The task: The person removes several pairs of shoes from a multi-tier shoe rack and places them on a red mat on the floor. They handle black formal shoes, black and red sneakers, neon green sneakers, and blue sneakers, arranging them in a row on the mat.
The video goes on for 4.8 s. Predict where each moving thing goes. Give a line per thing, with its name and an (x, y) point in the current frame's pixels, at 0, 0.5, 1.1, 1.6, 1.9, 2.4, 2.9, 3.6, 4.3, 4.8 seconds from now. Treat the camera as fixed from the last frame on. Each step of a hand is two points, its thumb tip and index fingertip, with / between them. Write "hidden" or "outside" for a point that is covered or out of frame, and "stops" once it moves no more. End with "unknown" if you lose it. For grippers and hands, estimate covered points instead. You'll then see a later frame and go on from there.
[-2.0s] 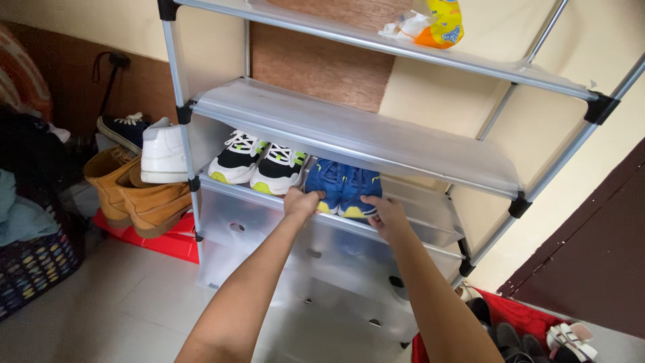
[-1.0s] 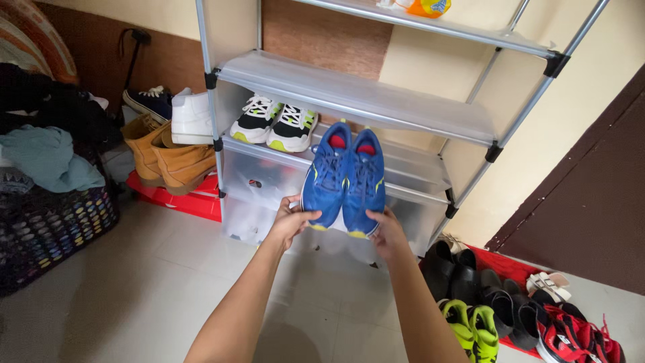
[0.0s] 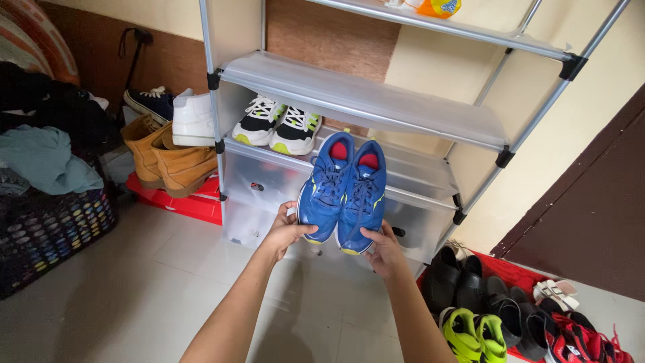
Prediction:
pair of blue sneakers: (343, 193) (340, 190) (326, 197) (310, 187) (294, 198) (298, 213) (287, 214) (325, 182) (324, 178) (344, 184)
left hand: (316, 230)/(300, 205) (298, 205)/(295, 184) (274, 188)/(297, 184) (249, 171)/(282, 160) (265, 172)/(300, 161) (263, 179)/(298, 171) (251, 169)/(289, 165) (304, 184)/(324, 189) (293, 174)/(315, 178) (300, 167)/(319, 177)
right hand: (361, 230)/(371, 216) (345, 235)/(365, 202) (347, 231)/(357, 201) (343, 208)/(328, 198) (311, 228)/(315, 211) (350, 216)/(368, 194) (316, 246)/(335, 201) (334, 218)/(362, 207) (360, 219)/(370, 197) (354, 221)/(350, 213)

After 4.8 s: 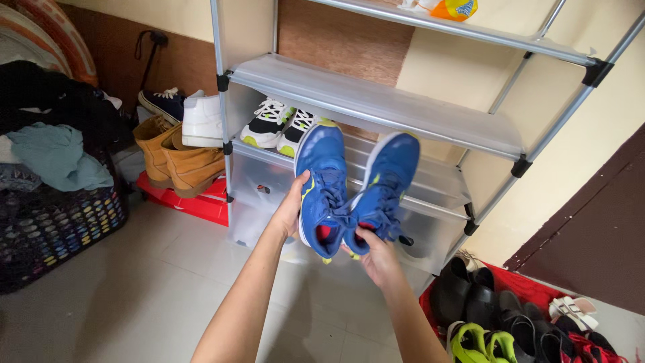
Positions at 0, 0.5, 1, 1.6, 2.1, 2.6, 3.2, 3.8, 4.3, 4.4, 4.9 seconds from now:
pair of blue sneakers: (351, 190) (347, 191) (344, 193) (346, 184) (340, 184) (363, 196) (462, 250) (567, 284) (613, 341) (611, 350) outside
left hand: (306, 172)/(325, 182) (299, 169)/(321, 178) (298, 172)/(317, 180) (331, 195)/(309, 165) (324, 217)/(300, 163) (353, 232)/(321, 179) (459, 303)/(404, 228) (561, 329)/(500, 255) outside/(551, 312) outside/(554, 320) outside
right hand: (360, 228)/(357, 220) (355, 234)/(372, 213) (351, 235)/(365, 215) (350, 224)/(362, 211) (341, 225)/(366, 210) (372, 243)/(392, 221) (476, 308)/(484, 269) (586, 350)/(604, 312) outside outside outside

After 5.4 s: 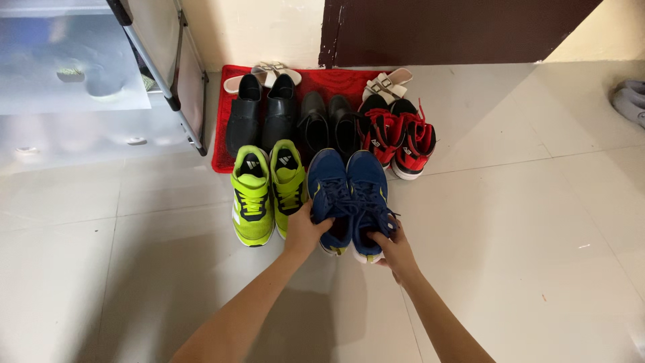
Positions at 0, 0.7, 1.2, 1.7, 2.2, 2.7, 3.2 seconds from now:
pair of blue sneakers: (349, 202) (347, 203) (346, 196) (338, 191) (338, 187) stops
left hand: (333, 220)/(316, 201) (330, 215)/(313, 199) (328, 206)/(314, 197) (325, 206)/(307, 181) (335, 240)/(344, 196) (341, 232)/(345, 187) (342, 235)/(341, 187)
right hand: (371, 235)/(384, 215) (367, 230)/(377, 220) (369, 219)/(378, 225) (361, 215)/(368, 215) (344, 231)/(346, 192) (347, 222)/(346, 190) (345, 226)/(347, 188)

